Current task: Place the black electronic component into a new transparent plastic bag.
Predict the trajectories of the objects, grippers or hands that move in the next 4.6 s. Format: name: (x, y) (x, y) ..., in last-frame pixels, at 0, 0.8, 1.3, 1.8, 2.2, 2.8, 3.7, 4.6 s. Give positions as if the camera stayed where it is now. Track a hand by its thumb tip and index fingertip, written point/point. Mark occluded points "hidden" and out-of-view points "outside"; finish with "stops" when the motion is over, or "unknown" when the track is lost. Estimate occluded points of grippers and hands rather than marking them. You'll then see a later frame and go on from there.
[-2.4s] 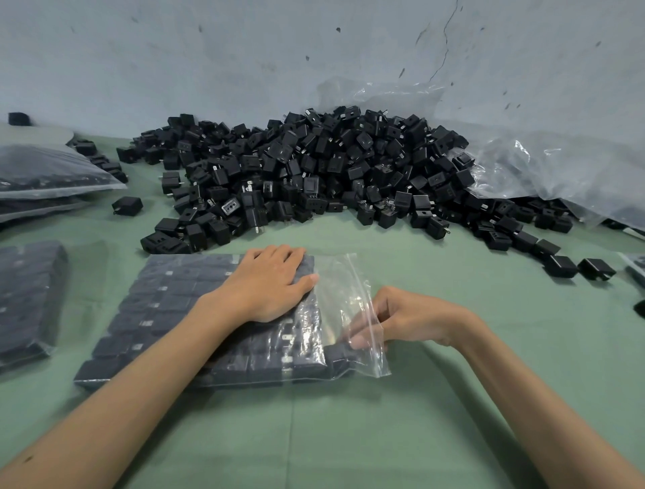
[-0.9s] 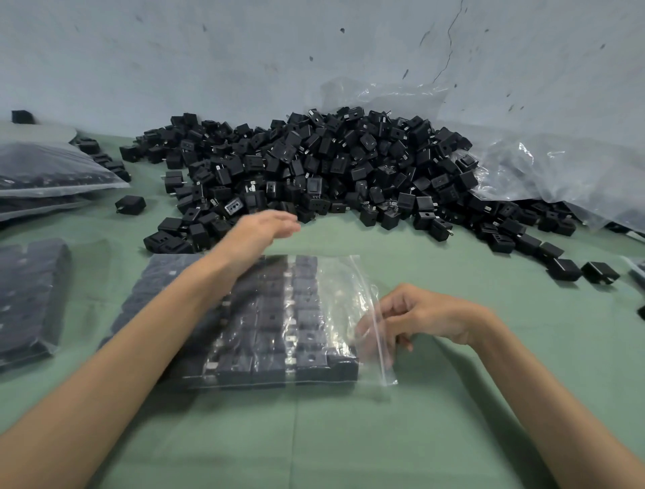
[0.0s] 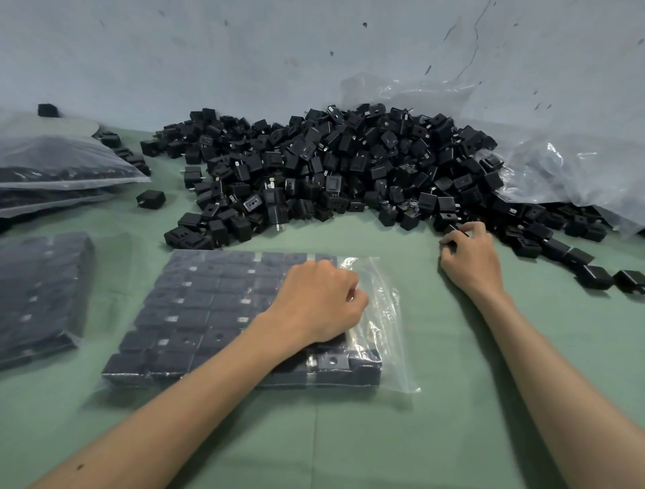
black USB charger: (455, 235) (444, 244) (429, 267) (410, 284) (388, 316) (362, 333) (362, 341) (361, 345)
right hand: (449, 245)/(445, 243) (433, 249)/(442, 235) (419, 275)/(418, 249) (404, 293)/(404, 274) (387, 333)/(375, 308) (368, 329)/(366, 334) (370, 335)/(359, 325) (375, 334)/(365, 329)

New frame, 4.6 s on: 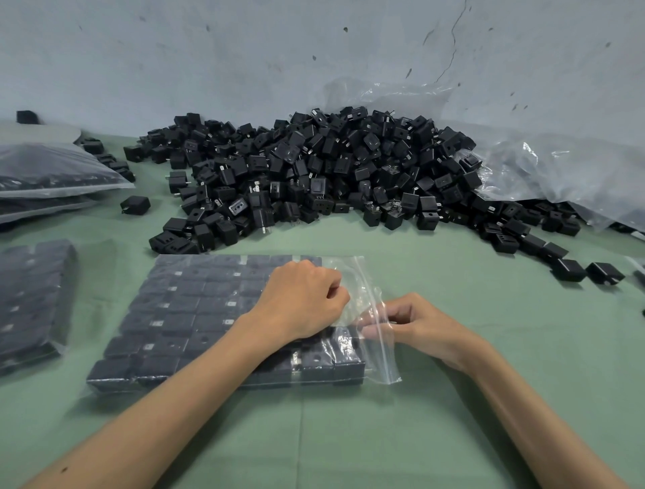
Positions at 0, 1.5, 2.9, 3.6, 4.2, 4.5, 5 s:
black USB charger: (427, 221) (424, 222) (399, 292) (357, 301) (349, 299) stops
right hand: (359, 332)/(350, 327) (416, 227)/(426, 210) (384, 304)/(376, 286) (365, 306)/(354, 291) (352, 294)/(352, 281) (341, 294)/(362, 263) (338, 281)/(353, 249)

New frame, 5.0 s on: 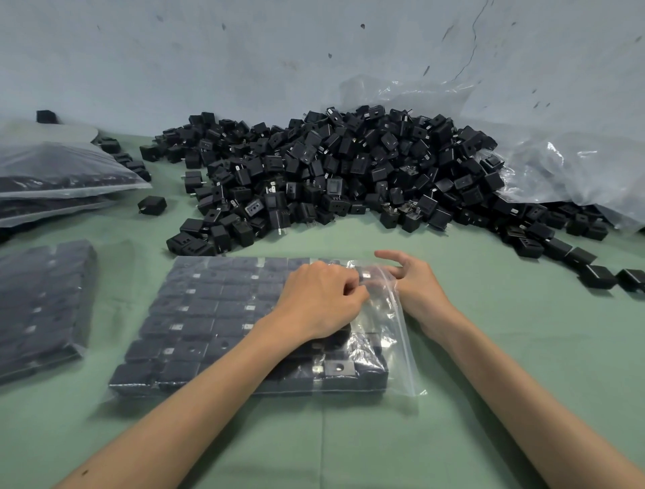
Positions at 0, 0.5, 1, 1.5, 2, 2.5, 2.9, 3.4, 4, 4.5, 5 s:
black USB charger: (367, 305) (367, 307) (368, 319) (366, 323) stops
black USB charger: (427, 205) (427, 205) (427, 205) (427, 205) (427, 205) (417, 211) (417, 227) (429, 268) (385, 289) (368, 288) (365, 296)
right hand: (357, 285)/(371, 252) (356, 294)/(364, 259) (372, 321)/(372, 270) (372, 326)/(374, 274) (427, 252)/(411, 247) (408, 222)/(413, 199) (405, 235)/(412, 218) (428, 256)/(425, 247) (384, 283)/(378, 277) (357, 283)/(360, 282) (354, 275)/(355, 272)

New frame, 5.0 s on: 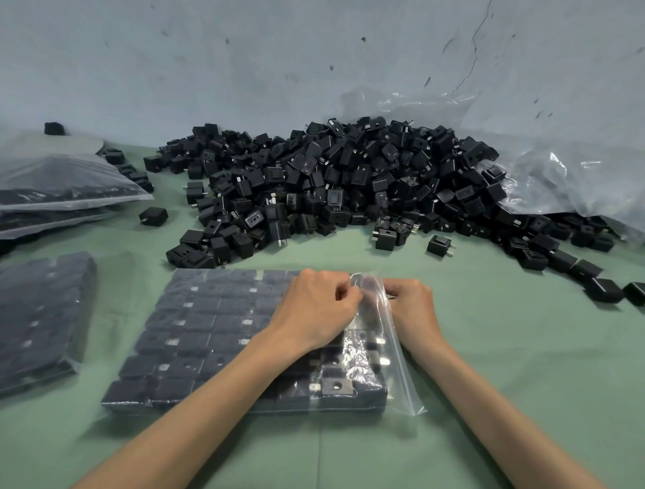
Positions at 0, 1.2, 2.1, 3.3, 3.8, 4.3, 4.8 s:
black USB charger: (365, 311) (361, 322) stops
black USB charger: (385, 240) (385, 240) (385, 238) (418, 276) (403, 293) (376, 308) (362, 299)
left hand: (355, 281)/(342, 308) (341, 278)/(326, 300) stops
right hand: (353, 288)/(355, 285) (368, 330)/(358, 320) (386, 239)/(378, 224) (415, 269)/(417, 252) (406, 304)/(399, 286) (383, 320)/(370, 304) (352, 304)/(349, 288)

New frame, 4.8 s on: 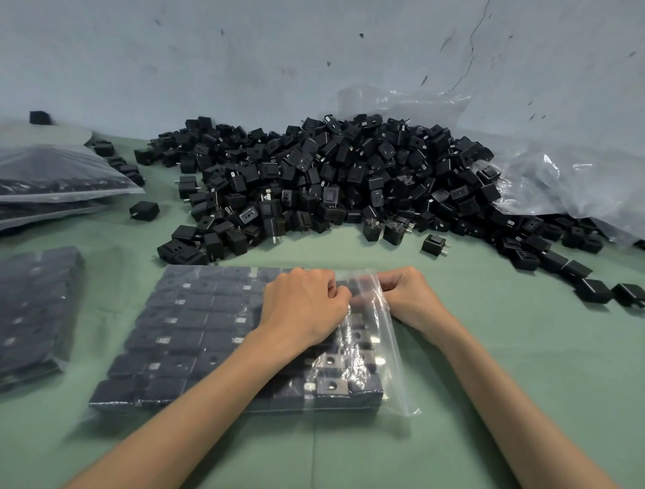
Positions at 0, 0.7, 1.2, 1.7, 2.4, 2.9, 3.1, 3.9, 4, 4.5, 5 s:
black USB charger: (358, 297) (359, 296) (359, 296) (358, 298) (354, 302) (357, 305) (358, 309) (358, 311) stops
black USB charger: (433, 245) (433, 245) (433, 245) (433, 245) (433, 245) (433, 245) (433, 245) (433, 245) (433, 245) (431, 246) (423, 255)
left hand: (337, 276)/(322, 297) (338, 277)/(323, 298) (336, 278)/(322, 299) (334, 277)/(321, 298) (331, 273)/(322, 293) (349, 281)/(324, 297) (354, 282)/(326, 300) stops
right hand: (347, 302)/(345, 286) (346, 284)/(345, 281) (349, 280)/(344, 278) (344, 298)/(338, 285) (356, 304)/(343, 298) (357, 299)/(347, 308) (359, 302)/(348, 306) (356, 297)/(348, 288) (362, 297)/(355, 283) (424, 253)/(428, 231) (415, 250)/(412, 251)

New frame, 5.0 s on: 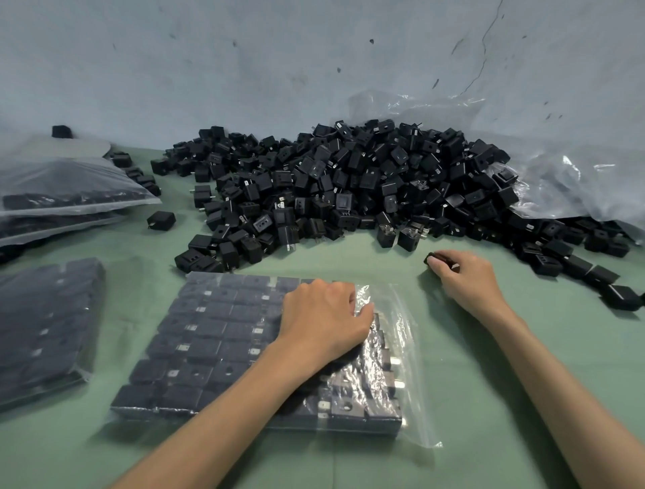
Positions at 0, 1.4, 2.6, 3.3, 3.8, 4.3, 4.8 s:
black USB charger: (440, 262) (391, 304) (372, 300) (371, 299) (373, 304) stops
left hand: (372, 292)/(343, 309) (368, 296)/(341, 311) (383, 293)/(342, 313) (375, 302)/(341, 313) (351, 280)/(341, 301) (355, 278)/(341, 294) (362, 285)/(345, 292)
right hand: (431, 257)/(428, 257) (392, 307)/(384, 293) (371, 306)/(367, 287) (373, 301)/(369, 287) (371, 305)/(363, 298) (378, 301)/(365, 287) (373, 305)/(365, 298)

